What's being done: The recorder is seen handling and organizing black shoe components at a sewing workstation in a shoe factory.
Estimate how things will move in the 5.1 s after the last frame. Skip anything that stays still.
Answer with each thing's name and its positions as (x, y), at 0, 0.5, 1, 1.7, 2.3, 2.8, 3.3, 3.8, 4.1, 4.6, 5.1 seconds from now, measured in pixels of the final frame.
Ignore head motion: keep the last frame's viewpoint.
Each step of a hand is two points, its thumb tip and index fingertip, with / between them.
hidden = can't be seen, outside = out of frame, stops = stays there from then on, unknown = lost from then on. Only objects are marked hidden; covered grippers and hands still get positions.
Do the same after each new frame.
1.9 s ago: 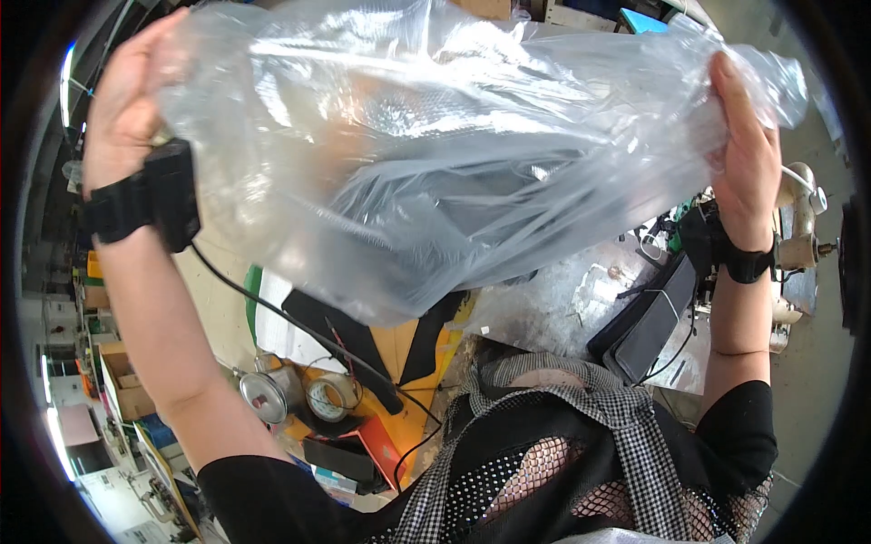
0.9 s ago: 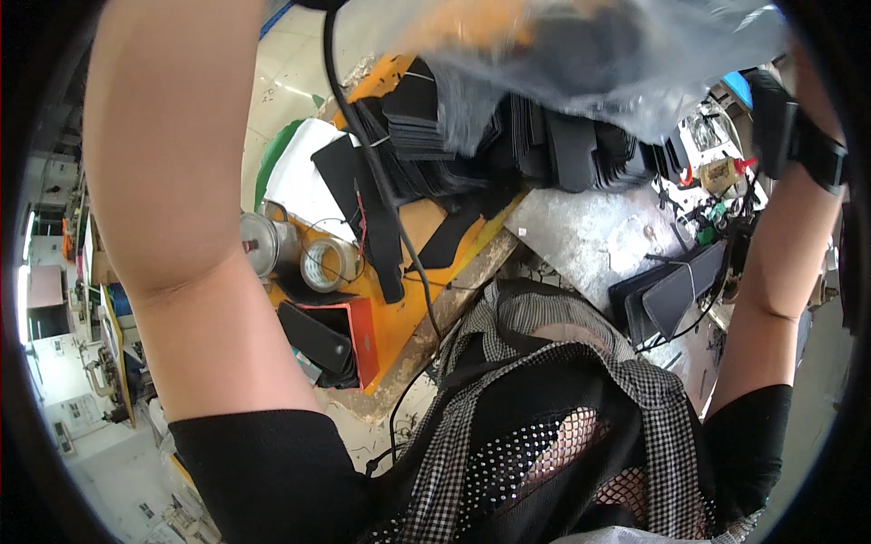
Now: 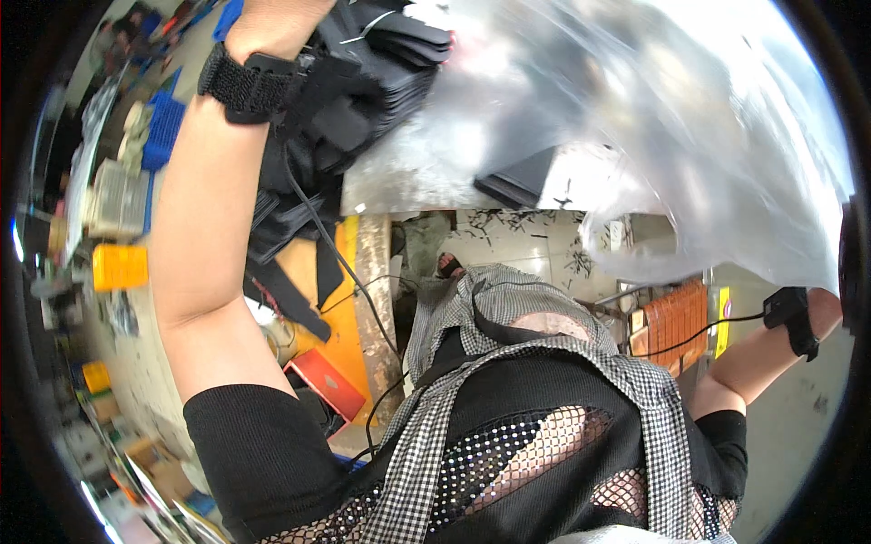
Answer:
clear plastic bag: (653, 136) (715, 328) (674, 423) (632, 507) (636, 518) (620, 472) (631, 465) (613, 533) stops
left hand: outside (741, 238)/(739, 221) (739, 368)/(734, 364) (659, 542)/(651, 531) (716, 443)/(718, 452) (677, 343)/(694, 354) (691, 374)/(696, 392) (697, 480)/(694, 481) (645, 516)/(637, 521) (491, 528)/(475, 527) (398, 474)/(383, 459)
right hand: (782, 199)/(772, 172) (725, 399)/(723, 393) (643, 498)/(638, 499) (573, 505)/(583, 521) (535, 514)/(550, 517) (519, 476)/(529, 474) (555, 495)/(564, 494) (537, 494)/(535, 493) (476, 459)/(471, 457) (362, 320)/(357, 315) (524, 168)/(530, 151)

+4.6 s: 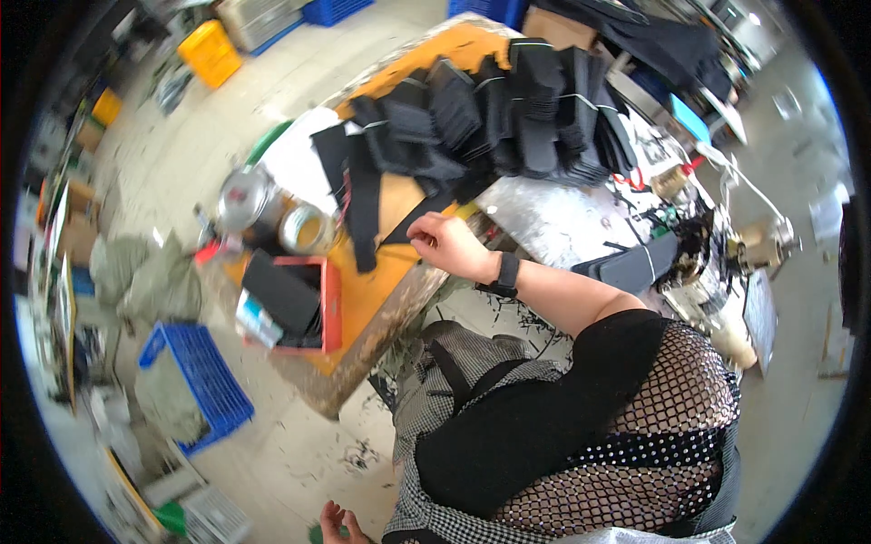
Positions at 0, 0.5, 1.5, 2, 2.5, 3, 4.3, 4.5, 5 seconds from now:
banded stack of wide black shoe pieces: (633, 265) (633, 265) (575, 157) (304, 460) outside outside hidden hidden hidden
thin stack of tapered black shoe pieces: (354, 190) (354, 190) (354, 190) (354, 190) (354, 190) (354, 190) (354, 190) (354, 190) (352, 171)
left hand: (350, 516)/(332, 505) (320, 398)/(314, 375) (344, 416)/(330, 391) (357, 494)/(316, 464) outside outside (343, 417)/(330, 411) (376, 276)/(369, 262) (372, 234)/(346, 219)
right hand: (419, 243)/(417, 237) (607, 244)/(618, 238) (571, 174)/(587, 152) (330, 487)/(282, 425) (382, 507)/(371, 502) (406, 516)/(393, 511) (363, 202)/(383, 193) (368, 208)/(377, 208) (362, 209)/(371, 207)

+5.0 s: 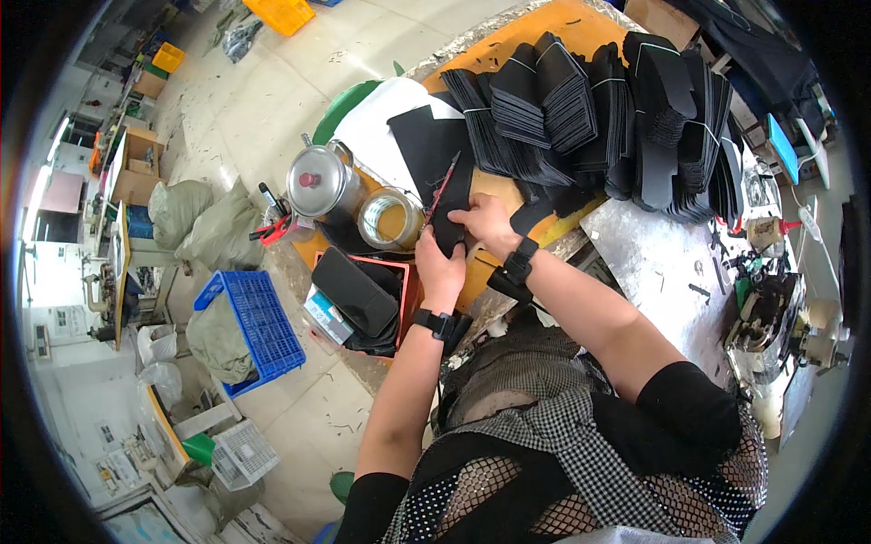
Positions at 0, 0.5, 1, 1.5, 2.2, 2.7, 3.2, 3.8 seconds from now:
thin stack of tapered black shoe pieces: (442, 177) (437, 200) (502, 289) (654, 322) (722, 363) (752, 348) (749, 387) (752, 412)
left hand: (457, 245)/(431, 224) (456, 276)/(450, 218) (468, 271)/(483, 242) (641, 315)/(655, 295) (740, 322)/(748, 334) (756, 344)/(753, 344) (775, 363)/(786, 326) (734, 396)/(761, 400)
right hand: (450, 217)/(459, 214) (457, 241)/(454, 233) (549, 367)/(543, 359) (650, 386)/(636, 378) (724, 389)/(712, 388) (707, 394)/(744, 372) (721, 415)/(729, 387) (756, 414)/(721, 409)

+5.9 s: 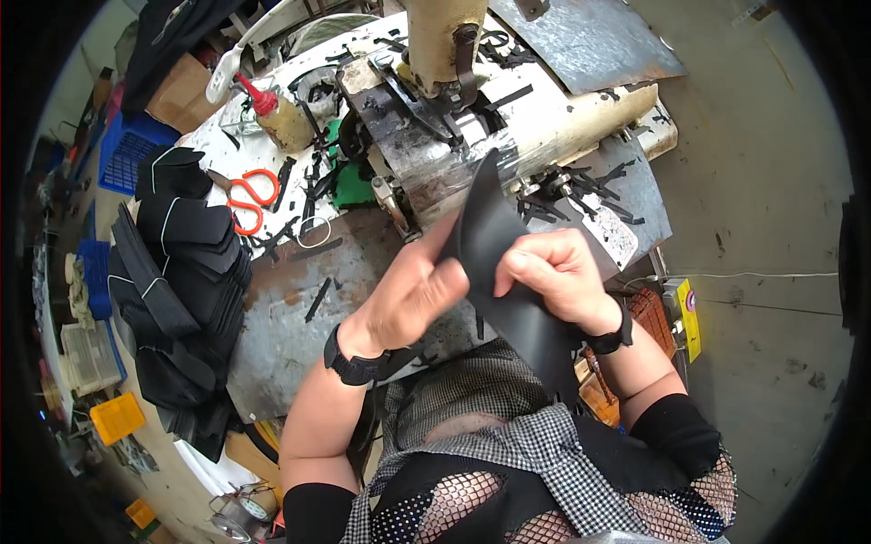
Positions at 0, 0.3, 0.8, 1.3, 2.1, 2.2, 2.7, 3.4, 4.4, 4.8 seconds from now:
thin stack of tapered black shoe pieces: (506, 265) (471, 255) (493, 227) (516, 195) (431, 324) (428, 340) (397, 375) (454, 304) (522, 306) (535, 291)
left hand: (462, 265)/(494, 229) (392, 201)/(428, 218) (424, 184)/(449, 199) (526, 284)/(492, 201) (397, 305)/(418, 280) (391, 320)/(412, 297) (358, 369)/(379, 340) (430, 306)/(439, 252) (488, 309)/(479, 217) (482, 279)/(481, 196)
right hand: (505, 262)/(504, 290) (480, 231)/(479, 268) (506, 195)/(502, 231) (524, 268)/(528, 268) (454, 343)/(454, 330) (458, 319)/(458, 303) (404, 360)/(402, 304) (492, 336)/(489, 274) (509, 286)/(505, 283) (497, 269)/(502, 264)

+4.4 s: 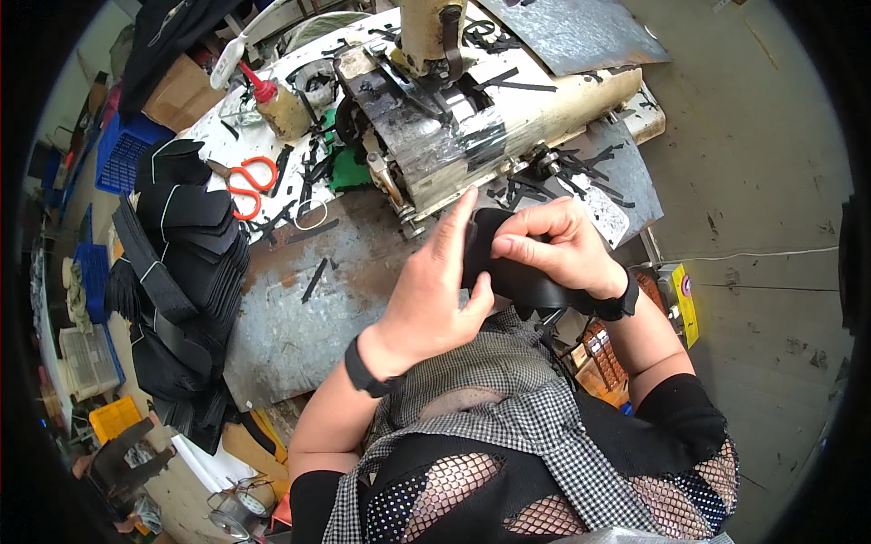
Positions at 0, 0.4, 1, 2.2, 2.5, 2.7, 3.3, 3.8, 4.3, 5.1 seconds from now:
thin stack of tapered black shoe pieces: (514, 269) (527, 254) (516, 210) (525, 187) (510, 169) (518, 156) (433, 240) (402, 300) (378, 352) (358, 455)
left hand: (481, 276)/(468, 182) (474, 247)/(470, 163) (444, 180)/(452, 190) (459, 168)/(489, 188) (443, 160)/(464, 160) (454, 148)/(479, 151) (451, 255)/(453, 188) (411, 312)/(421, 228) (374, 370)/(368, 322) (372, 470)/(339, 453)
right hand: (500, 250)/(497, 250) (488, 232)/(493, 230) (514, 177)/(523, 189) (518, 145)/(515, 159) (497, 131)/(491, 139) (509, 119)/(502, 128) (473, 313)/(467, 302) (446, 366)/(413, 350) (432, 396)/(406, 362) (330, 201)/(320, 192)

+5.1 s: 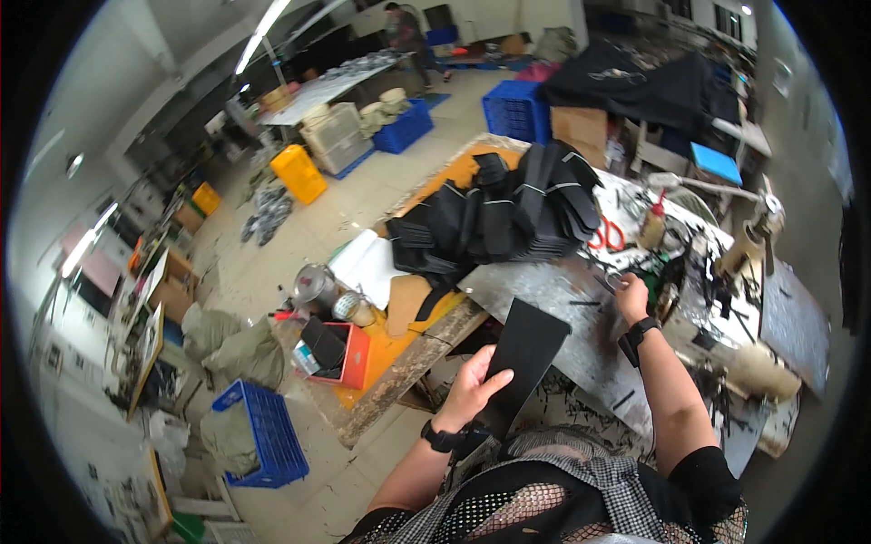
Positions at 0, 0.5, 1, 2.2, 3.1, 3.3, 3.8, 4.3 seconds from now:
thin stack of tapered black shoe pieces: (521, 360) (426, 382) (437, 376) (498, 363) (501, 358) (551, 360) (578, 313) (519, 311)
white rubber band: hidden hidden hidden (544, 295) (495, 385) (531, 379) (584, 304) (522, 304)
left hand: (512, 374)/(515, 348) (427, 379)/(421, 362) (421, 358)/(417, 343) (497, 364)/(498, 346) (502, 367)/(487, 338) (535, 392)/(546, 366) (505, 396)/(510, 378) (335, 378)/(334, 370)
right hand: (620, 290)/(621, 280) (629, 280)/(628, 278) (622, 283)/(623, 287) (556, 300)/(550, 295) (533, 393)/(522, 374) (543, 350)/(534, 353) (612, 279)/(623, 281) (415, 354)/(415, 349)

